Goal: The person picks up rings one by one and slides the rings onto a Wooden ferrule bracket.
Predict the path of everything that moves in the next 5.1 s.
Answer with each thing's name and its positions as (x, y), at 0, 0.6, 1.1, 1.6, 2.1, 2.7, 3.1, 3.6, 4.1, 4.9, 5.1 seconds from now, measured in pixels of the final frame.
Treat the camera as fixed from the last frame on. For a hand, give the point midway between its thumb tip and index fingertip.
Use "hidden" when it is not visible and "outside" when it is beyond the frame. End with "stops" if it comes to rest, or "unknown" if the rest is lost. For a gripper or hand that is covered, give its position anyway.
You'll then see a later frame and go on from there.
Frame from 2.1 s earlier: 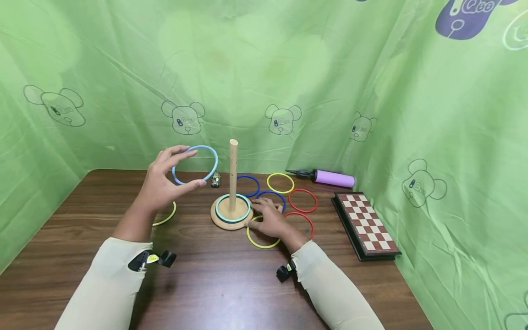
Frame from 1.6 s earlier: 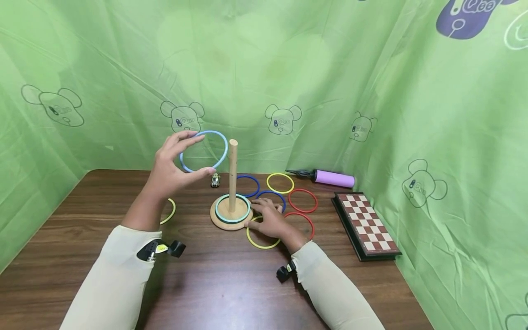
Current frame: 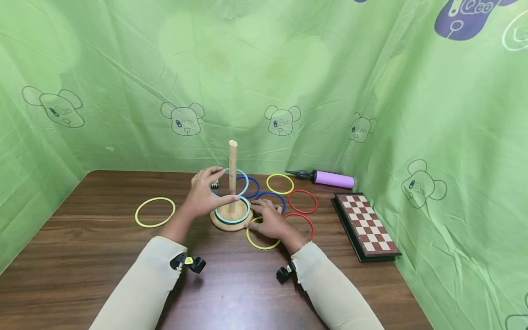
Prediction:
light blue plastic ring: (229, 183) (232, 194) (233, 203) stops
left hand: (228, 184) (231, 195) (233, 203) (233, 206) (232, 208) (233, 208) (226, 207) (212, 204) (187, 204) (158, 207) (159, 208)

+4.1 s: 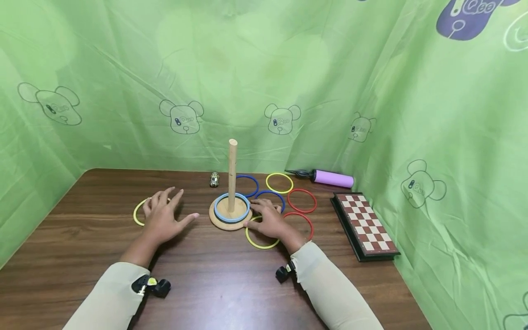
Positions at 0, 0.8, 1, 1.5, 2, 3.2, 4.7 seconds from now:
pale yellow-green plastic ring: (153, 212) (153, 212) (153, 212) (154, 211) (155, 210) (174, 186) (214, 139)
left hand: (186, 203) (157, 206) (157, 207) (158, 209) (159, 208) (175, 186) (214, 138)

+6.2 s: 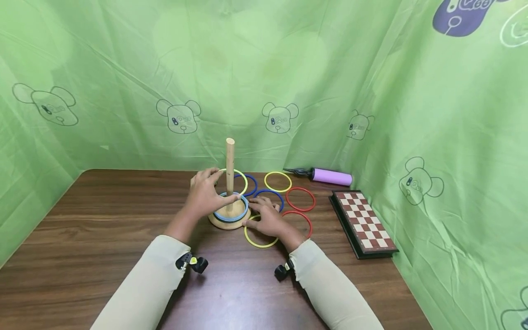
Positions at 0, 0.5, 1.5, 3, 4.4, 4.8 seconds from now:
pale yellow-green plastic ring: (229, 183) (231, 196) (231, 204) stops
left hand: (228, 185) (229, 197) (229, 205) (229, 207) (214, 208) (210, 212)

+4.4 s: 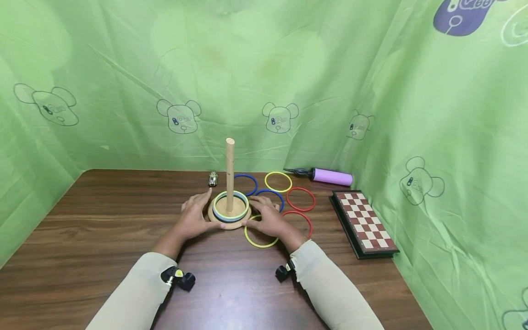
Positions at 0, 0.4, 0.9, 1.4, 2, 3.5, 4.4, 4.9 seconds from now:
yellow plastic ring: (262, 231) (262, 231) (262, 231) (262, 231) (262, 231) (265, 221) (263, 196) (261, 174)
right hand: (242, 213) (250, 216) (257, 227) (258, 237) (259, 239) (259, 225) (258, 197) (254, 176)

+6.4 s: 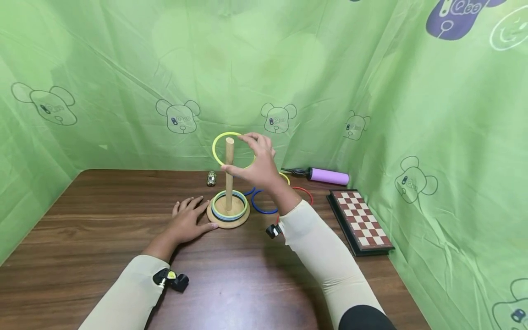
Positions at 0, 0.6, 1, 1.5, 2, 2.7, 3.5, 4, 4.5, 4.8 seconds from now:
yellow plastic ring: (233, 150) (229, 179) (229, 189) (229, 196) (229, 201) stops
right hand: (228, 151) (227, 177) (225, 188) (227, 195) (224, 201) (225, 203) (224, 204) (226, 202) (232, 197) (238, 197)

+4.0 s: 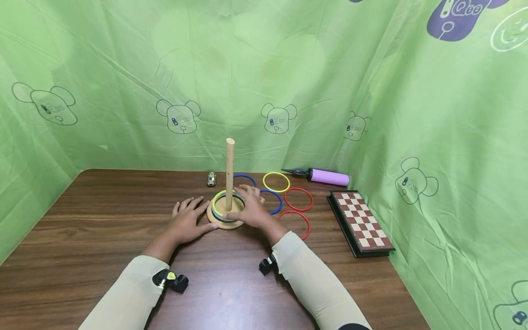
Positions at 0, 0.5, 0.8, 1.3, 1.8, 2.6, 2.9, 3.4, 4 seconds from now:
right hand: (226, 202) (233, 198) (238, 197) (254, 186) (267, 181) (279, 182) stops

